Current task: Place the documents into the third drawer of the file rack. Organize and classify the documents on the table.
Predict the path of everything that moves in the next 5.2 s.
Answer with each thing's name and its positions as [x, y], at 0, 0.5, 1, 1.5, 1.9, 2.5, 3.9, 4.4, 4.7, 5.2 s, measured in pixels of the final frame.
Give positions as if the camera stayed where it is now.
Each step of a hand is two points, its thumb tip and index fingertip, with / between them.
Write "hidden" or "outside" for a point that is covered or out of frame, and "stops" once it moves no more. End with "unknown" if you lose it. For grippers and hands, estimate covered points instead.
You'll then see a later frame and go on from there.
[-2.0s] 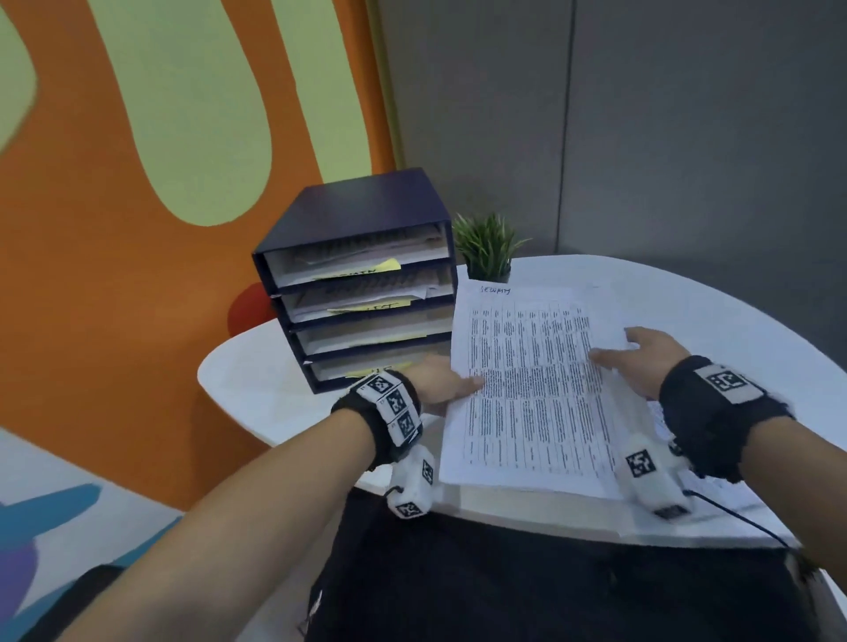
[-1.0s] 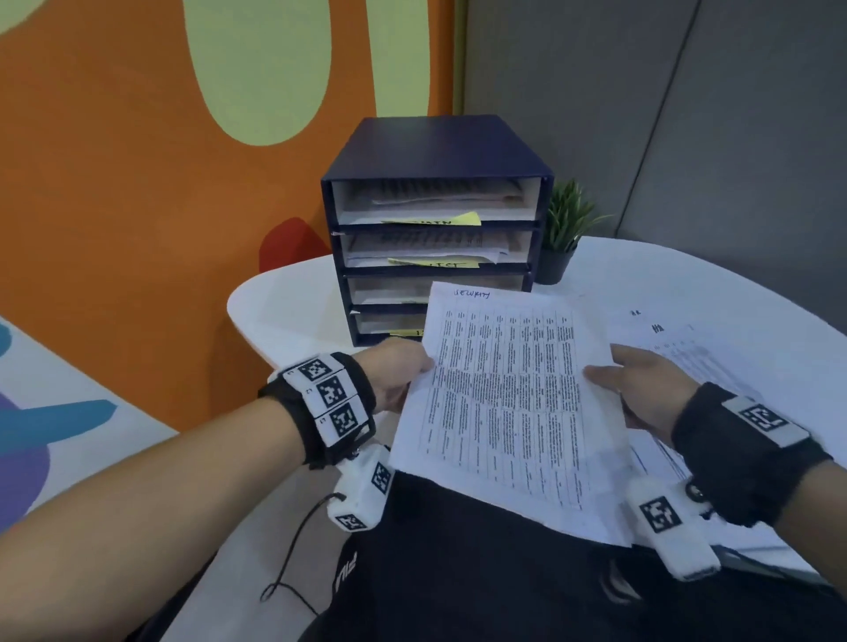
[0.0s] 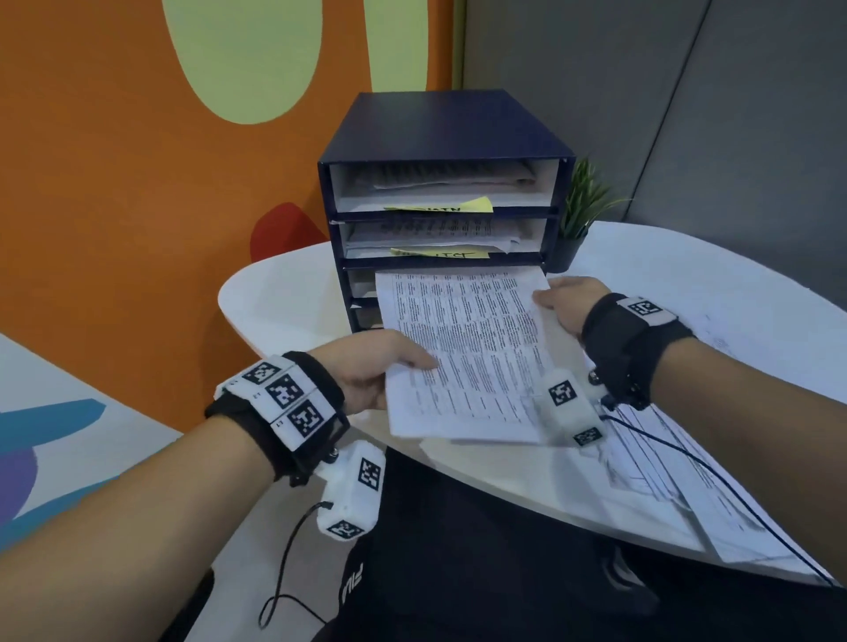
printed sheets headed Security: [470, 344] [464, 288] [435, 276] [444, 280] stops
printed sheet with bold HR heading: [721, 463] [721, 463] [721, 463] [721, 463] [721, 463] [749, 421] [799, 506] [793, 483] [800, 465] [831, 495]
loose pile of printed papers: [668, 463] [668, 463] [668, 463] [668, 463] [668, 463] [668, 463] [609, 394] [613, 386] [608, 393] [620, 370]
left hand: [432, 365]/[440, 377] [391, 267]/[413, 291] [370, 312]/[376, 269] [401, 354]/[433, 309] [447, 333]/[451, 319] [645, 378]/[608, 349] [637, 334]/[595, 305] [621, 352]/[584, 314] [619, 334]/[627, 336] [598, 342]/[572, 303]
right hand: [533, 294]/[538, 293] [547, 303]/[554, 296] [484, 307]/[489, 277] [483, 350]/[474, 298] [527, 342]/[522, 307] [801, 420]/[818, 396] [745, 395]/[728, 388] [734, 381]/[709, 371] [745, 368]/[710, 332] [741, 374]/[711, 365]

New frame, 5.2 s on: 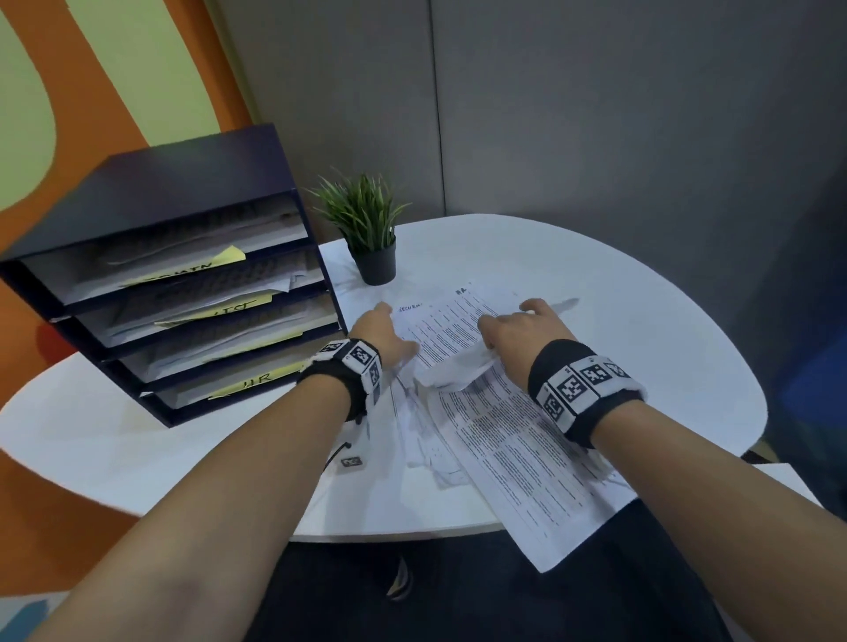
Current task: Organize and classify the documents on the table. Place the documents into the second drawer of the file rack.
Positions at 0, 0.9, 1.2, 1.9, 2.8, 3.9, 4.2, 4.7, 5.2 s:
printed sheet headed SECURITY in capitals: hidden hidden [447, 331] [463, 276] [341, 202] [244, 433] [227, 385] [229, 340] [231, 335]
printed sheet with bold HR heading: [523, 457] [512, 454] [514, 458] [530, 456] [504, 382] stops
loose pile of printed papers: [443, 364] [438, 366] [438, 389] [444, 427] [444, 444] stops
left hand: [417, 344]/[390, 313] [414, 316]/[410, 317] [413, 334]/[380, 309] [395, 191]/[397, 210] [142, 60]/[154, 89] [162, 387]/[188, 392] [149, 401]/[177, 417] [137, 357]/[166, 373] [248, 368]/[266, 360]
right hand: [517, 342]/[492, 341] [515, 354]/[499, 350] [513, 338]/[492, 343] [525, 324]/[503, 334] [528, 258]/[504, 260] [296, 354]/[303, 353] [293, 309]/[314, 308] [300, 334]/[308, 319] [367, 347]/[359, 340]

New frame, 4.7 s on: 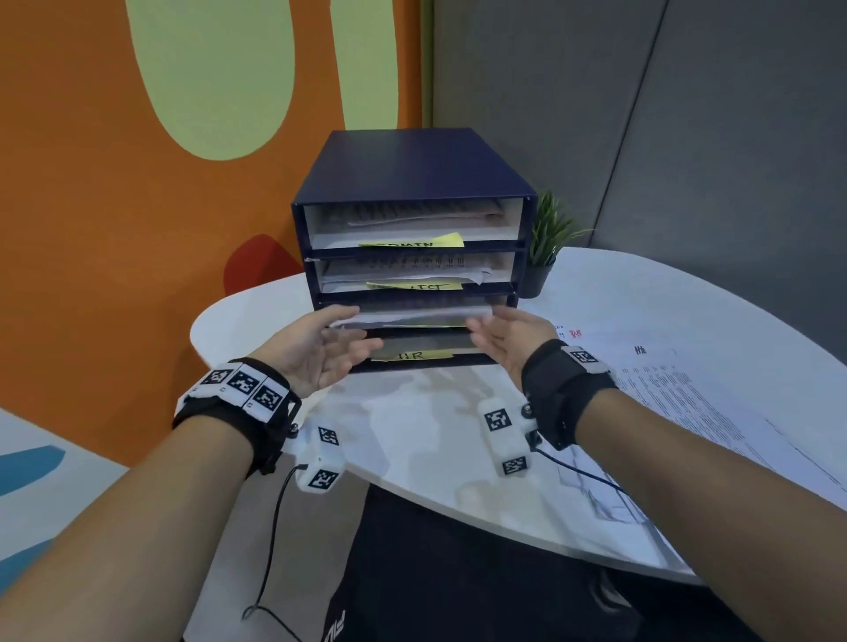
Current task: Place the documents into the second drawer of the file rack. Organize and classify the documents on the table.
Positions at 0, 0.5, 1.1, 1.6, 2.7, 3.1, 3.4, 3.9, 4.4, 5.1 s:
Security sheets with red scribble: [572, 336] [572, 336] [622, 349] [697, 339] [749, 194] [705, 226] [641, 337] [605, 356] [563, 437] [437, 420]
left hand: [358, 309]/[362, 328] [456, 345]/[458, 341] [563, 348]/[538, 343] [606, 306]/[612, 325] [700, 85]/[704, 106] [605, 111]/[607, 147] [546, 218]/[543, 251] [551, 268]/[529, 283] [491, 375]/[477, 388] [387, 349]/[400, 365]
right hand: [486, 327]/[488, 314] [549, 356]/[543, 348] [626, 408]/[629, 400] [633, 406]/[628, 399] [616, 412]/[621, 393] [693, 348]/[669, 332] [766, 288]/[667, 303] [678, 319]/[657, 323] [635, 363]/[617, 356] [510, 364]/[519, 356]

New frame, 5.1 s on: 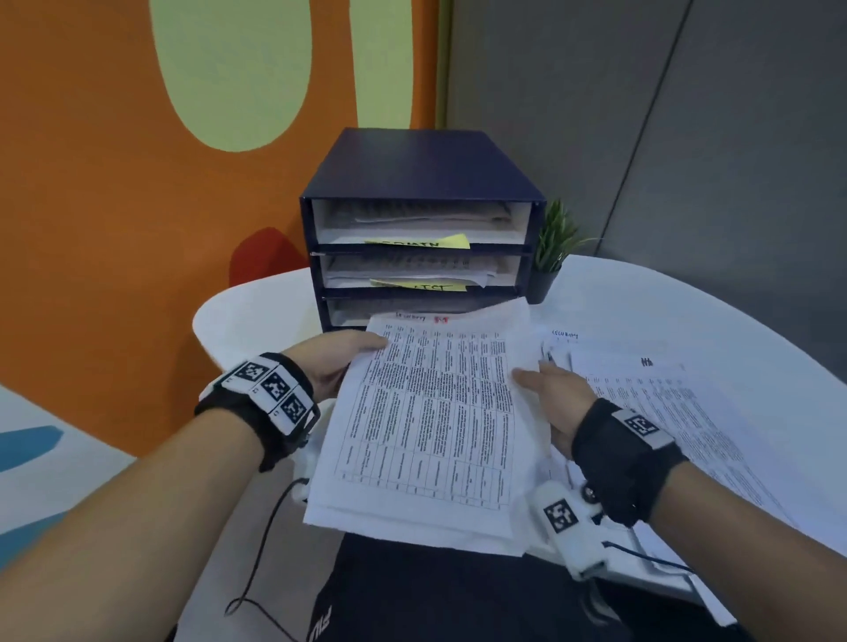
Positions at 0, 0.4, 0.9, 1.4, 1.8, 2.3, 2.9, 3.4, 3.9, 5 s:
Security sheets with red scribble: [434, 421] [392, 383] [422, 334] [410, 315] [390, 308] stops
printed sheet with bold HR heading: [688, 430] [688, 430] [688, 430] [688, 430] [688, 430] [711, 475] [704, 504] [707, 500] [707, 504] [720, 510]
loose pile of printed papers: [648, 536] [648, 536] [648, 536] [648, 536] [648, 536] [648, 536] [589, 438] [602, 418] [601, 439] [618, 432]
left hand: [388, 347]/[400, 364] [356, 351]/[363, 363] [378, 339]/[379, 349] [344, 300]/[359, 336] [488, 348]/[474, 363] [609, 398]/[584, 350] [639, 361]/[615, 366] [576, 351]/[574, 313] [621, 398]/[634, 385] [557, 351]/[548, 340]
right hand: [510, 369]/[520, 362] [472, 328]/[493, 339] [481, 317]/[492, 325] [481, 324]/[474, 321] [589, 389]/[587, 383] [663, 444]/[660, 434] [672, 411]/[645, 404] [670, 412]/[648, 404] [685, 403]/[662, 390] [696, 426]/[684, 411]

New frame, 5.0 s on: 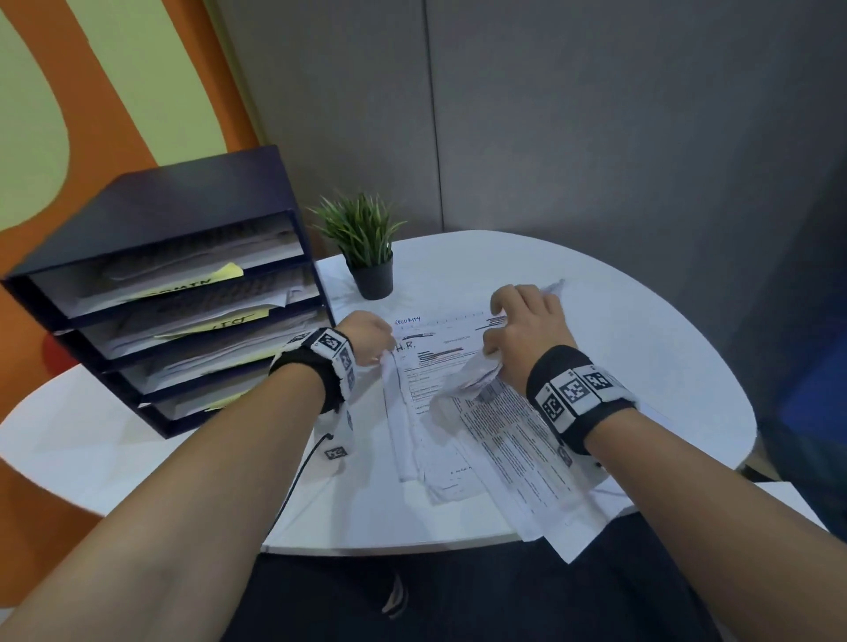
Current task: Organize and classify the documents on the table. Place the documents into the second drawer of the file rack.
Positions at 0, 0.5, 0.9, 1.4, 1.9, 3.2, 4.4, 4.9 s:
printed sheet with blue Security heading: [410, 331] [410, 331] [435, 358] [450, 324] [396, 197] [298, 441] [211, 364] [199, 357]
printed sheet with bold HR heading: [516, 450] [515, 452] [513, 456] [515, 453] [500, 436] [416, 392] stops
loose pile of printed papers: [443, 404] [443, 409] [444, 446] [450, 453] stops
left hand: [393, 341]/[389, 332] [439, 347]/[442, 345] [400, 335]/[387, 324] [412, 301]/[395, 303] [364, 145]/[330, 172] [219, 397]/[229, 413] [161, 384]/[175, 384] [170, 394]/[176, 355]
right hand: [512, 373]/[496, 364] [509, 356]/[469, 309] [495, 350]/[473, 338] [500, 351]/[476, 339] [498, 358]/[494, 308] [365, 376]/[357, 377] [291, 351]/[316, 331] [285, 378]/[272, 355]

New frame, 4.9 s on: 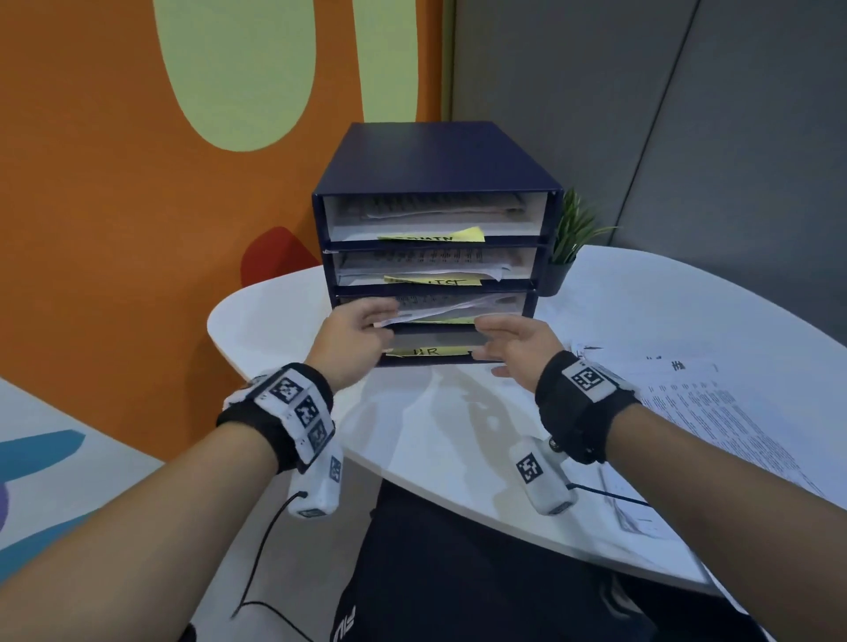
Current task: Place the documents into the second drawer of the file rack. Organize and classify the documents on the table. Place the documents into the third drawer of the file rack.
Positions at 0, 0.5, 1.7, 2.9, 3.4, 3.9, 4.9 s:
printed sheet with bold HR heading: [715, 424] [715, 424] [715, 424] [760, 450] [706, 439] [567, 483] [421, 395]
left hand: [390, 333]/[398, 299] [441, 320]/[422, 341] [559, 345]/[542, 348] [604, 380]/[594, 388] [559, 362]/[572, 372] [454, 410]/[461, 408] [373, 379]/[378, 400]
right hand: [487, 349]/[476, 324] [484, 356]/[475, 330] [627, 369]/[619, 351] [769, 411]/[749, 417] [718, 380]/[729, 367] [603, 418]/[590, 409] [493, 377]/[496, 376]

